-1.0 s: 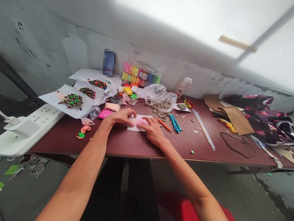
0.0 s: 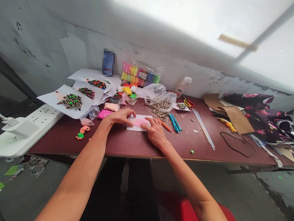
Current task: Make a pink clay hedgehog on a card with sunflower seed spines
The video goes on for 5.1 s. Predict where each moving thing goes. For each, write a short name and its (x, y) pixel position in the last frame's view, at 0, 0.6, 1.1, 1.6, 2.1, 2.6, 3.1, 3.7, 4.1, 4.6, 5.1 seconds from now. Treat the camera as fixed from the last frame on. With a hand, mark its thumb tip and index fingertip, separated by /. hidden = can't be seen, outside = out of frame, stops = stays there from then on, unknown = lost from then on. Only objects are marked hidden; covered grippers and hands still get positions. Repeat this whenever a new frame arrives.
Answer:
left hand: (132, 126)/(135, 117) (132, 126)/(135, 118) (132, 125)/(135, 118) (139, 116)/(139, 113) (148, 118)/(142, 122) (145, 119)/(140, 120) (142, 116)/(142, 116) (140, 113)/(140, 113) (137, 109)/(138, 111) (137, 112)/(137, 114) (137, 112)/(137, 114)
right hand: (147, 127)/(140, 126) (150, 126)/(142, 123) (151, 127)/(143, 123) (154, 125)/(149, 117) (142, 120)/(141, 120) (152, 119)/(150, 121) (146, 123)/(145, 124) (151, 125)/(145, 122) (151, 126)/(147, 127) (150, 126)/(143, 123) (151, 127)/(144, 122)

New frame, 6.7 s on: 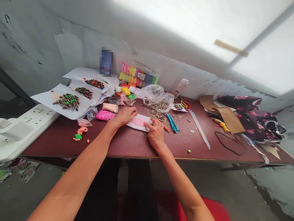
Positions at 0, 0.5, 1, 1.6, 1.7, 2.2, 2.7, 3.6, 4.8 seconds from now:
right hand: (150, 127)/(143, 123) (149, 126)/(143, 123) (147, 126)/(139, 124) (147, 127)/(140, 125) (146, 127)/(139, 125) (147, 127)/(139, 125) (146, 128)/(137, 125) (149, 127)/(142, 123) (149, 127)/(142, 124)

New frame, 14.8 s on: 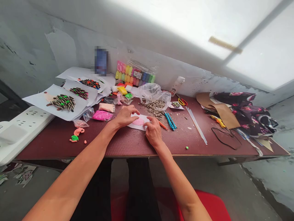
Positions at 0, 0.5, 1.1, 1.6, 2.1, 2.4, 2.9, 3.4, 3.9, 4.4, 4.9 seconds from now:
left hand: (139, 117)/(139, 115) (140, 126)/(140, 121) (142, 126)/(141, 118) (142, 126)/(141, 118) (142, 126)/(140, 118) (142, 127)/(140, 117) (142, 126)/(139, 117) (142, 127)/(140, 117) (131, 109)/(136, 109) (133, 107)/(133, 110) (137, 124)/(138, 112)
right hand: (149, 126)/(142, 127) (148, 126)/(142, 126) (148, 125)/(142, 126) (147, 126)/(142, 126) (149, 126)/(142, 125) (148, 125)/(141, 123) (146, 125)/(140, 125) (147, 125)/(141, 123) (151, 125)/(144, 119) (148, 118)/(141, 113) (144, 120)/(138, 118)

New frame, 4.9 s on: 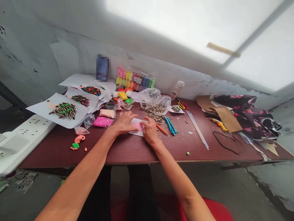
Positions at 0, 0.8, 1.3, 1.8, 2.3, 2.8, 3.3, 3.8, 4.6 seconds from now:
left hand: (137, 129)/(138, 117) (138, 131)/(137, 123) (138, 131)/(136, 123) (139, 132)/(136, 123) (139, 132)/(136, 123) (139, 132)/(135, 124) (133, 123)/(135, 118) (128, 119)/(131, 119) (128, 123)/(132, 118)
right hand: (143, 125)/(138, 123) (143, 125)/(137, 122) (144, 125)/(138, 124) (147, 128)/(141, 125) (147, 130)/(141, 129) (146, 132)/(139, 130) stops

